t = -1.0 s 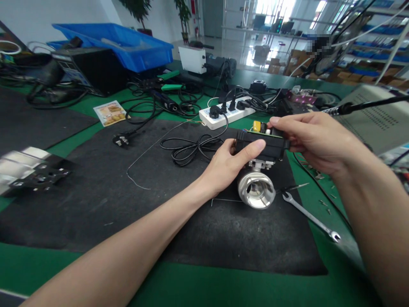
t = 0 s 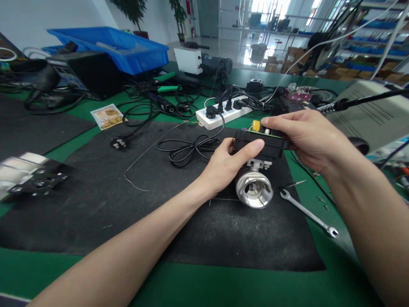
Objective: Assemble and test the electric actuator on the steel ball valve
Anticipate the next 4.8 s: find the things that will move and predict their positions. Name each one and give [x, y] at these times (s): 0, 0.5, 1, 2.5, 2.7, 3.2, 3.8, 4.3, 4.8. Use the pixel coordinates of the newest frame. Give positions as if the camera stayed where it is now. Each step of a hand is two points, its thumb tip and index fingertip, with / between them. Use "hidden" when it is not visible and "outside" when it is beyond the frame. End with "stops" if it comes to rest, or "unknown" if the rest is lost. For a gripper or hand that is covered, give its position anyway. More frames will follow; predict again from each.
steel ball valve with black electric actuator: [258, 160] [250, 156] [250, 155] [239, 161] [243, 158] [246, 155] stops
left hand: [260, 143]/[252, 140] [246, 137]/[249, 142] [247, 135]/[250, 142] [238, 139]/[234, 143] [238, 136]/[236, 142] [241, 133]/[241, 138] stops
right hand: [259, 123]/[266, 131] [270, 114]/[268, 127] [264, 117]/[266, 129] [241, 98]/[245, 95] [242, 99]/[246, 96] [241, 100]/[246, 96] [243, 101]/[247, 96] [244, 101]/[248, 96] [242, 96]/[247, 90]

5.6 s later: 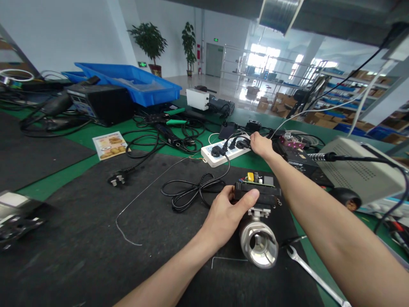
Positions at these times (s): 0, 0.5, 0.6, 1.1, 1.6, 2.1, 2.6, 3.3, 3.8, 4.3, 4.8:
steel ball valve with black electric actuator: [258, 212] [259, 212] [258, 212] [258, 212] [258, 213] [258, 218] [264, 227] [274, 244] [274, 251] [268, 241] [266, 237]
left hand: [254, 192]/[249, 192] [255, 192]/[250, 192] [255, 192]/[250, 191] [255, 192]/[250, 191] [256, 193]/[252, 190] [258, 198]/[251, 191] [265, 210]/[254, 195] [282, 239]/[264, 199] [293, 254]/[267, 204] [278, 233]/[261, 200] [273, 226]/[259, 199]
right hand: [248, 142]/[253, 138] [248, 142]/[253, 138] [248, 142]/[253, 138] [248, 141]/[253, 138] [266, 146]/[261, 150] [274, 181]/[268, 185] [277, 183]/[275, 188] [293, 207]/[283, 201] [305, 228]/[292, 219] [283, 215]/[285, 211] [281, 210]/[283, 213]

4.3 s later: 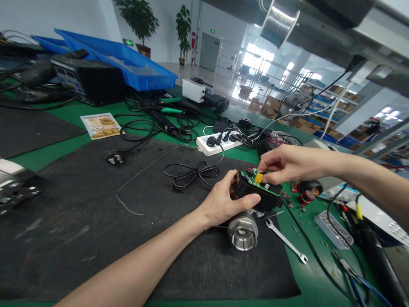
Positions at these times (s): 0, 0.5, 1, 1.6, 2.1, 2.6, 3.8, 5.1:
steel ball valve with black electric actuator: [252, 206] [251, 204] [250, 201] [250, 202] [249, 202] [249, 199] [246, 190] [244, 190]
left hand: [260, 197]/[249, 179] [257, 193]/[247, 179] [255, 189]/[245, 180] [254, 189]/[245, 179] [253, 188]/[244, 180] [252, 186]/[244, 179] [247, 173]/[248, 176] [243, 173]/[241, 177]
right hand: [264, 183]/[266, 184] [263, 180]/[265, 185] [259, 178]/[265, 182] [264, 178]/[259, 181] [263, 178]/[258, 182] [260, 176]/[262, 179] [244, 165]/[251, 169] [239, 134]/[241, 134]

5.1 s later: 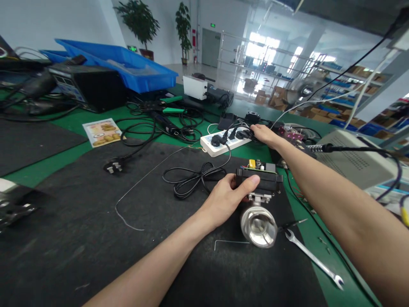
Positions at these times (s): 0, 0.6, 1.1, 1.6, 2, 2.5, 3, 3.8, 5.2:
left hand: [256, 179]/[253, 181] [260, 176]/[258, 183] [259, 176]/[257, 182] [259, 176]/[257, 182] [259, 176]/[257, 181] [259, 176]/[257, 181] [260, 176]/[257, 181] [263, 182]/[259, 179] [266, 172]/[254, 177]
right hand: [246, 129]/[249, 128] [253, 123]/[250, 131] [253, 122]/[249, 131] [253, 122]/[249, 130] [254, 121]/[249, 130] [254, 121]/[250, 130] [253, 123]/[250, 130] [278, 188]/[267, 180] [269, 185]/[262, 178]

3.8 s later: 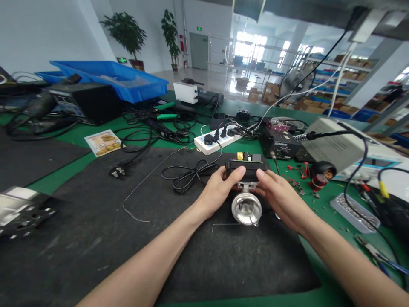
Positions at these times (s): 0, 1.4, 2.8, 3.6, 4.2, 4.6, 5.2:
left hand: [244, 168]/[245, 168] [248, 160]/[239, 166] stops

